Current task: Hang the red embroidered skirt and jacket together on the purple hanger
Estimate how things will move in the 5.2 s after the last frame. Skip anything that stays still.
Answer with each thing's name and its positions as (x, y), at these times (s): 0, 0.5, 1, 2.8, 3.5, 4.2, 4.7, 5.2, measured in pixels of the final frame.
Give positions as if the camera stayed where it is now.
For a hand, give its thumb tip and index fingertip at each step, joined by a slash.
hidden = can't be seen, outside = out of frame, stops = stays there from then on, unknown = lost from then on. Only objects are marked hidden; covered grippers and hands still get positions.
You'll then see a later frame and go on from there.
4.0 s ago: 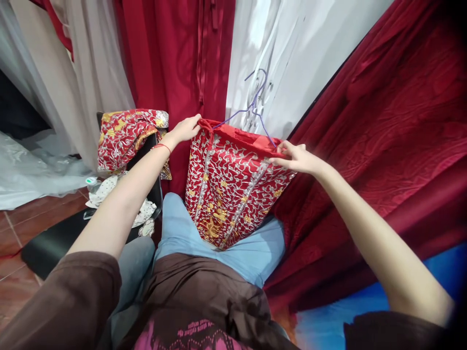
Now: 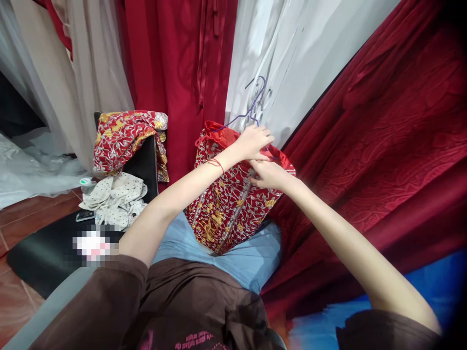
right hand: (251, 176)/(246, 163) (248, 178)/(244, 169) (266, 148)/(269, 138) (270, 146)/(272, 143) (260, 121)/(256, 145) (252, 148)/(254, 148) (271, 160)/(274, 156) unknown

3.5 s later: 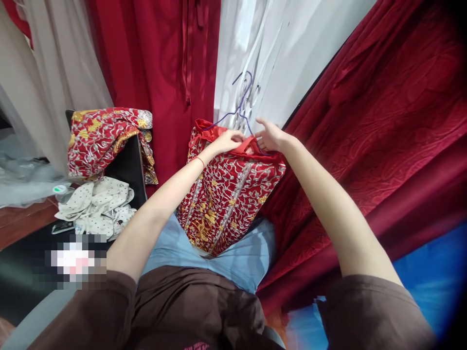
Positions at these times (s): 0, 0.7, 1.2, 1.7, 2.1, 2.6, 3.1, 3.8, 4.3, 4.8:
red embroidered skirt: (226, 190) (224, 195) (229, 191) (230, 191) (230, 194) (231, 192) (229, 191) (228, 189) (224, 188) (218, 182)
right hand: (249, 119)/(246, 144) (242, 147)/(244, 146) (261, 159)/(265, 154) unknown

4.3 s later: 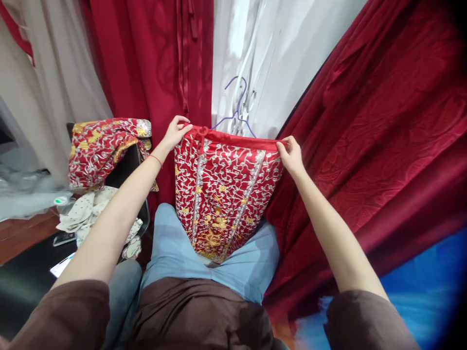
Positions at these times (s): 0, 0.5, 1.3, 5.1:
red and gold embroidered jacket: (106, 148) (106, 148) (88, 147) (157, 177)
left hand: (193, 126)/(189, 123) (148, 139)/(157, 151) (96, 152)/(97, 148) (161, 139)/(155, 137)

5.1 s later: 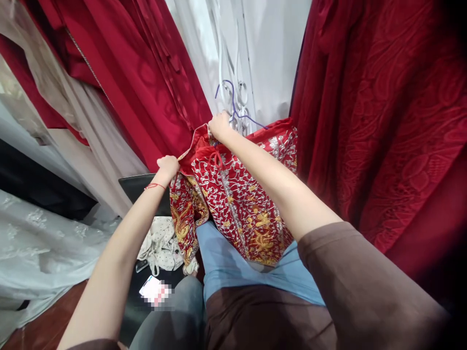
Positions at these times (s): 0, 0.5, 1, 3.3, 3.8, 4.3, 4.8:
red embroidered skirt: (250, 199) (250, 199) (250, 199) (257, 199) (263, 202) (264, 200) (262, 203)
red and gold embroidered jacket: (187, 199) (188, 187) (229, 201) (204, 202) (204, 194) (203, 190) (204, 188)
purple hanger: (236, 112) (236, 112) (236, 112) (227, 97) (229, 115) (226, 115) (226, 118)
left hand: (179, 167)/(174, 167) (198, 142)/(185, 144) (222, 135)/(209, 130) (244, 121)/(243, 111) (258, 124)/(258, 130) (258, 129)/(257, 132) (256, 133)/(252, 139)
right hand: (200, 126)/(206, 124) (199, 118)/(205, 122) (209, 121)/(213, 121) (255, 128)/(251, 133) (254, 137)/(251, 144) (256, 137)/(261, 139) (265, 191)/(262, 185)

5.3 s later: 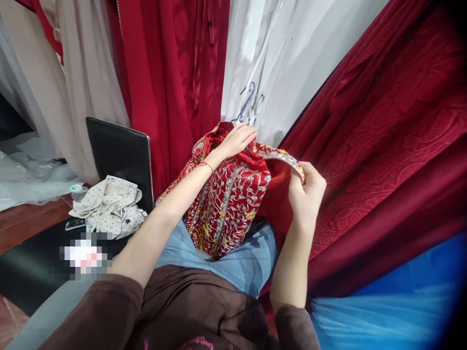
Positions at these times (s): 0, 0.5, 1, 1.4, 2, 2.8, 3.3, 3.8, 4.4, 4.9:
red embroidered skirt: (232, 204) (216, 200) (210, 221) (203, 218) (191, 214) (220, 192) (226, 194) stops
red and gold embroidered jacket: (219, 160) (220, 163) (233, 179) (238, 184) (229, 174) (240, 164) (237, 157) (236, 141) (235, 150) (232, 171)
purple hanger: (242, 113) (240, 117) (237, 121) (232, 116) (231, 110) (242, 110) stops
left hand: (257, 132)/(256, 139) (255, 176)/(244, 171) (226, 178)/(223, 172) (208, 168)/(212, 157) (212, 164)/(222, 160) (248, 194)/(254, 186) (181, 146)/(183, 149) (161, 97)/(159, 100) (191, 143)/(185, 137) (227, 183)/(221, 174)
right hand: (295, 168)/(287, 170) (268, 176)/(258, 180) (247, 182)/(240, 183) (267, 167)/(257, 177) (229, 171)/(227, 177) (262, 183)/(263, 180) (294, 175)/(292, 178) (331, 152)/(330, 159) (287, 176)/(284, 175) (253, 188)/(249, 183)

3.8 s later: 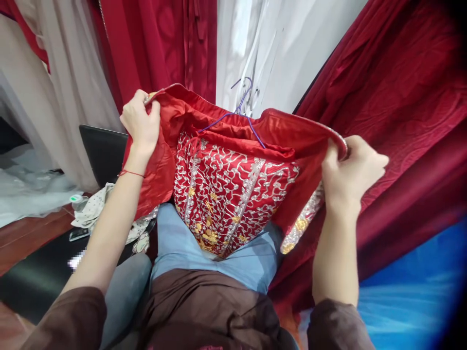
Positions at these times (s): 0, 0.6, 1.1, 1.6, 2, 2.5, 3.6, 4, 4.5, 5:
red and gold embroidered jacket: (233, 141) (234, 149) (231, 170) (242, 175) (239, 178) (244, 179) (233, 192) (234, 192) (245, 189) (242, 188)
left hand: (154, 101)/(151, 105) (188, 146)/(182, 140) (228, 182)/(221, 174) (246, 217)/(242, 209) (233, 207)/(234, 202) (230, 205)/(226, 207) (210, 181)/(210, 180) (241, 131)/(229, 138) (226, 124)/(222, 119) (219, 127)/(216, 129)
right hand: (331, 144)/(330, 151) (288, 172)/(284, 172) (253, 186)/(250, 182) (236, 195)/(233, 195) (275, 183)/(273, 188) (315, 153)/(322, 159) (264, 203)/(268, 206) (262, 175)/(262, 183) (292, 159)/(289, 168) (265, 158)/(266, 158)

